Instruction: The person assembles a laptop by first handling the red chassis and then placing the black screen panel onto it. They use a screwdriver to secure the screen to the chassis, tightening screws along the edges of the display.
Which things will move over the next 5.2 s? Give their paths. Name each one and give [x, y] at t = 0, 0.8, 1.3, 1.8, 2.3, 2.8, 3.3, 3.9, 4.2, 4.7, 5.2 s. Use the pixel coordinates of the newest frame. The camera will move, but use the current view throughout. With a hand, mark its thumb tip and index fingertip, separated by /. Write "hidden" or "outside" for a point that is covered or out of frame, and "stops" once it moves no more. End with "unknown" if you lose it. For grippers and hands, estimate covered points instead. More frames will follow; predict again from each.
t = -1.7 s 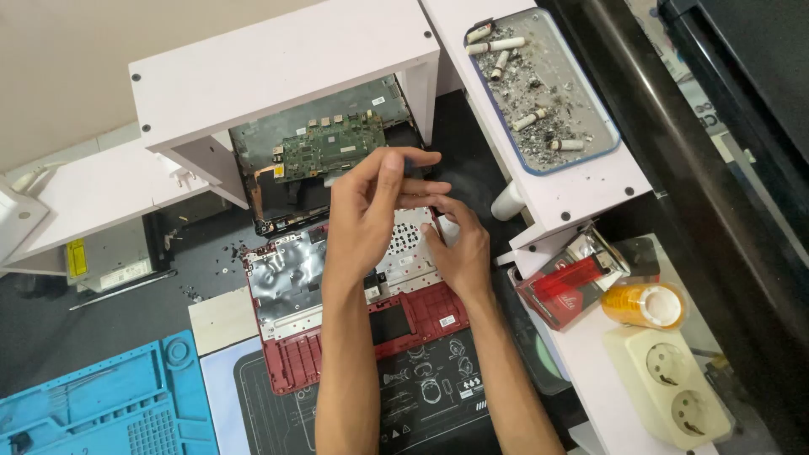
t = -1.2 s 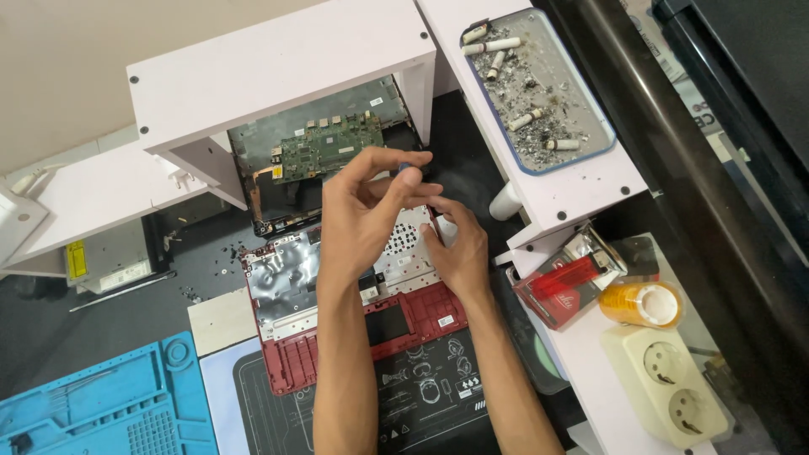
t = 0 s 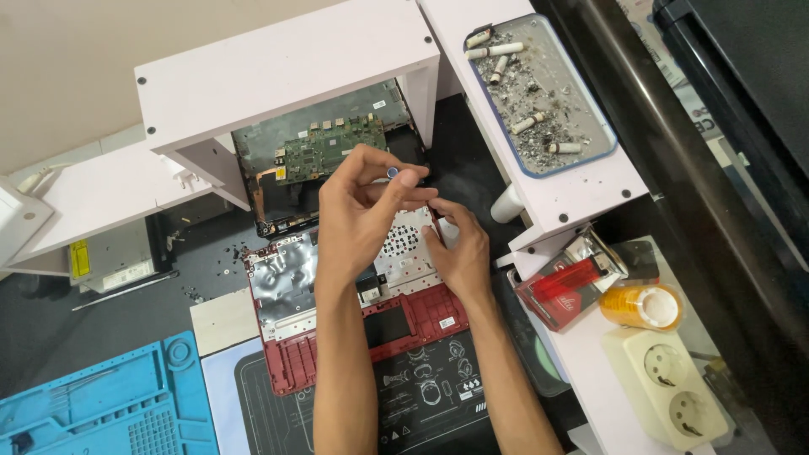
black screwdriver with blue cap: [404, 186] [380, 182] [385, 183] [394, 184] [392, 175] [397, 176] [401, 176] [416, 181] [419, 185] [425, 183] [418, 184]
left hand: [410, 170]/[402, 171] [368, 158]/[370, 160] [375, 160]/[377, 162] [377, 158]/[395, 157] [379, 152]/[392, 148] [390, 154]/[398, 150] [396, 156]/[405, 155] [413, 161]/[423, 142] [418, 162]/[433, 154] [433, 172]/[430, 166] [428, 167]/[415, 169]
right hand: [426, 228]/[437, 200] [427, 223]/[432, 217] [432, 222]/[435, 213] [433, 220]/[433, 206] stops

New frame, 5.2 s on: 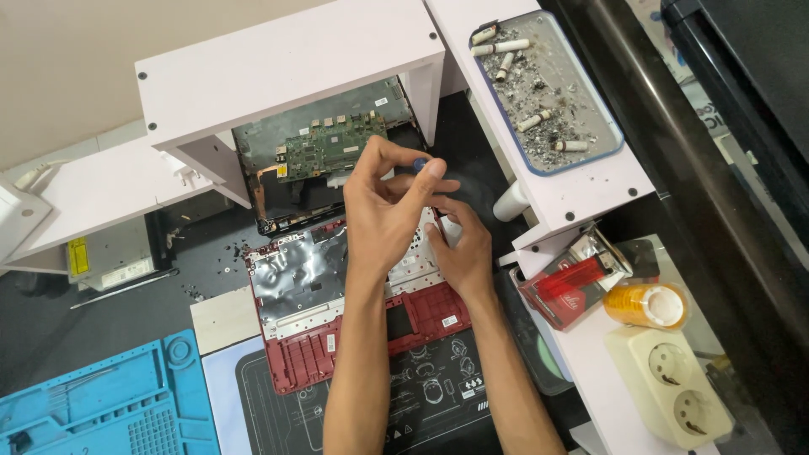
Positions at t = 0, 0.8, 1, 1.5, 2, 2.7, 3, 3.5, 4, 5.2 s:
left hand: [434, 164]/[420, 166] [412, 153]/[425, 151] [421, 154]/[432, 152] [419, 154]/[413, 160] [436, 159]/[435, 149] [429, 153]/[416, 154] [425, 152]/[406, 163] [441, 164]/[442, 144] [438, 159]/[419, 166] [416, 163]/[416, 159]

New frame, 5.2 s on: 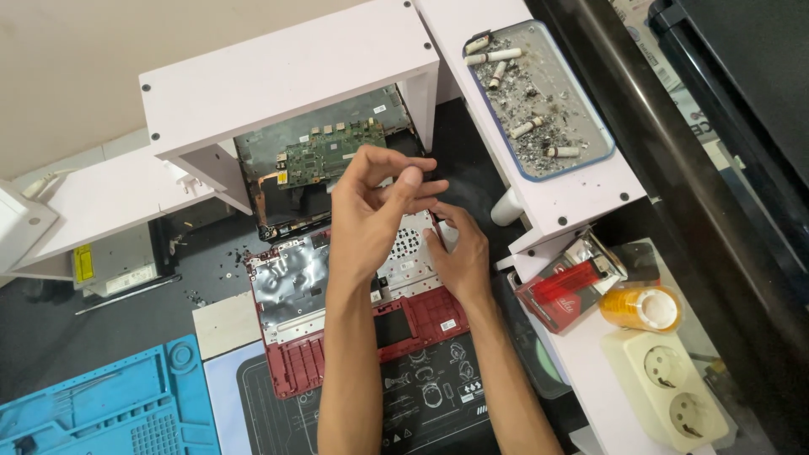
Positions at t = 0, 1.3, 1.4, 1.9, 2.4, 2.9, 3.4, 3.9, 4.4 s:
black screwdriver with blue cap: [418, 187] [414, 192] [416, 190] [412, 190] [409, 190] [383, 184] [380, 183] [361, 191] [380, 191]
left hand: [411, 168]/[411, 164] [406, 171]/[418, 167] [413, 175]/[408, 171] [408, 173]/[412, 160] [398, 170]/[420, 167] [362, 158]/[369, 160] [355, 156]/[365, 159] [319, 156]/[342, 161] [354, 156]/[375, 159]
right hand: [427, 230]/[437, 203] [428, 231]/[435, 202] [427, 230]/[436, 203] [428, 231]/[435, 203] [428, 231]/[434, 204] [426, 229]/[435, 204] [424, 228]/[429, 222] [432, 221]/[426, 220] [428, 226]/[418, 214]

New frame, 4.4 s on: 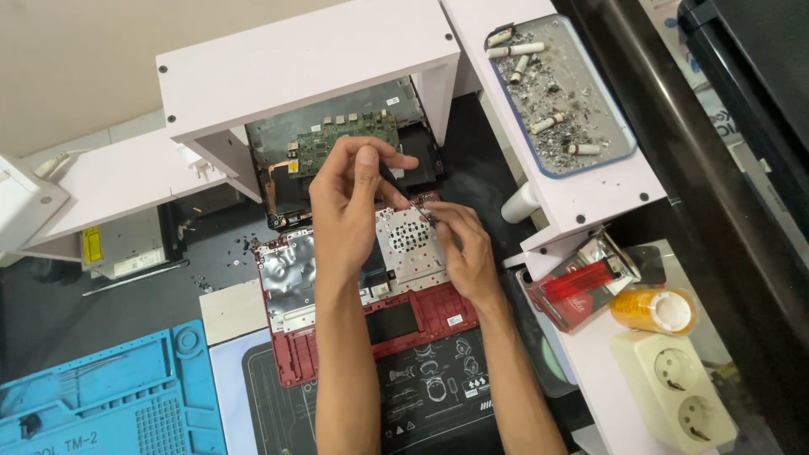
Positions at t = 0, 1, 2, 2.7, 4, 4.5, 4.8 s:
red laptop chassis with hinged screen: [368, 289] [362, 296] [358, 297] [356, 300] [366, 300] [364, 301] [352, 299]
black screwdriver with blue cap: [393, 183] [147, 361] [207, 411] [227, 402] stops
left hand: [369, 146]/[389, 151] [78, 385]/[85, 378] [215, 452]/outside [222, 440]/[191, 443] [326, 395]/[320, 394] [356, 390]/[350, 372] [352, 387]/[348, 371]
right hand: [439, 221]/[429, 209] [425, 236]/[424, 216] [419, 238]/[420, 219] [406, 253]/[405, 237] [383, 368]/[376, 348] [371, 362]/[363, 346] [359, 344]/[353, 330]

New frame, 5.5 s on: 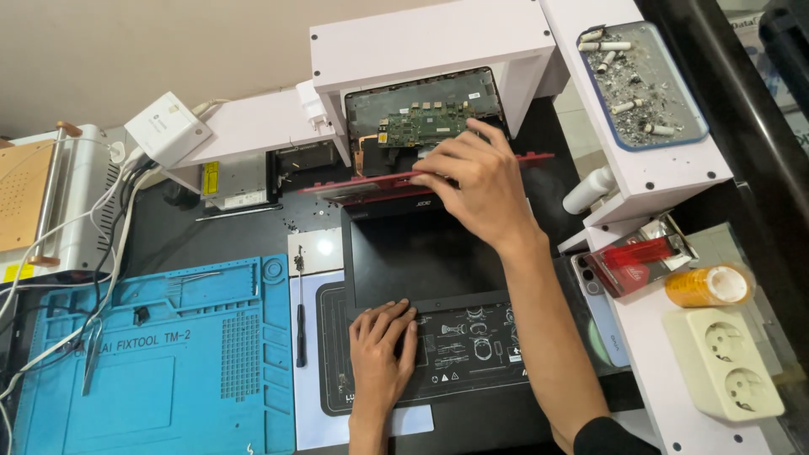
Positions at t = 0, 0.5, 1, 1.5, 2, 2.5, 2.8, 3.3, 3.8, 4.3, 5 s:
red laptop chassis with hinged screen: [417, 187] [415, 161] [412, 153] [428, 213] [433, 248] [436, 255] stops
left hand: [412, 325]/[410, 310] [410, 324]/[409, 310] [411, 325]/[410, 311] [408, 325]/[407, 312] [336, 319]/[341, 310] [338, 313]/[338, 307] [338, 313]/[336, 307] [338, 312]/[338, 309] [334, 313]/[335, 305] [327, 306]/[328, 300] [323, 314]/[324, 304]
right hand: [417, 177]/[422, 170] [404, 130]/[413, 120] [397, 113]/[405, 106] [419, 232]/[429, 218] [434, 314]/[436, 293] [492, 283]/[504, 257] [517, 276]/[532, 252] [520, 281]/[519, 259] [518, 280]/[515, 262] [517, 277]/[509, 267] [517, 278]/[506, 266]

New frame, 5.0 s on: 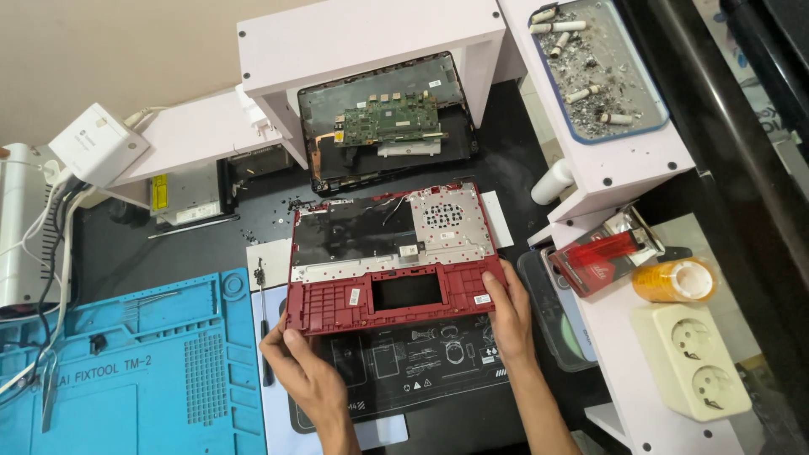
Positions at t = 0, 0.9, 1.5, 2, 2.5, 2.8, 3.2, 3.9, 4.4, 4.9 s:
left hand: [288, 332]/[290, 319] [302, 255]/[297, 256] [295, 239]/[301, 243] [297, 244]/[299, 241] [304, 265]/[290, 276] [377, 236]/[359, 223] [380, 216]/[376, 217] [400, 170]/[401, 159] [407, 176]/[406, 173] [396, 162]/[394, 163]
right hand: [491, 274]/[479, 261] [494, 273]/[477, 264] [520, 270]/[482, 252] [511, 268]/[481, 253] [479, 288]/[468, 265] [475, 292]/[465, 267] [460, 297]/[462, 269] [452, 304]/[456, 279] [478, 283]/[456, 279] [484, 278]/[466, 270]

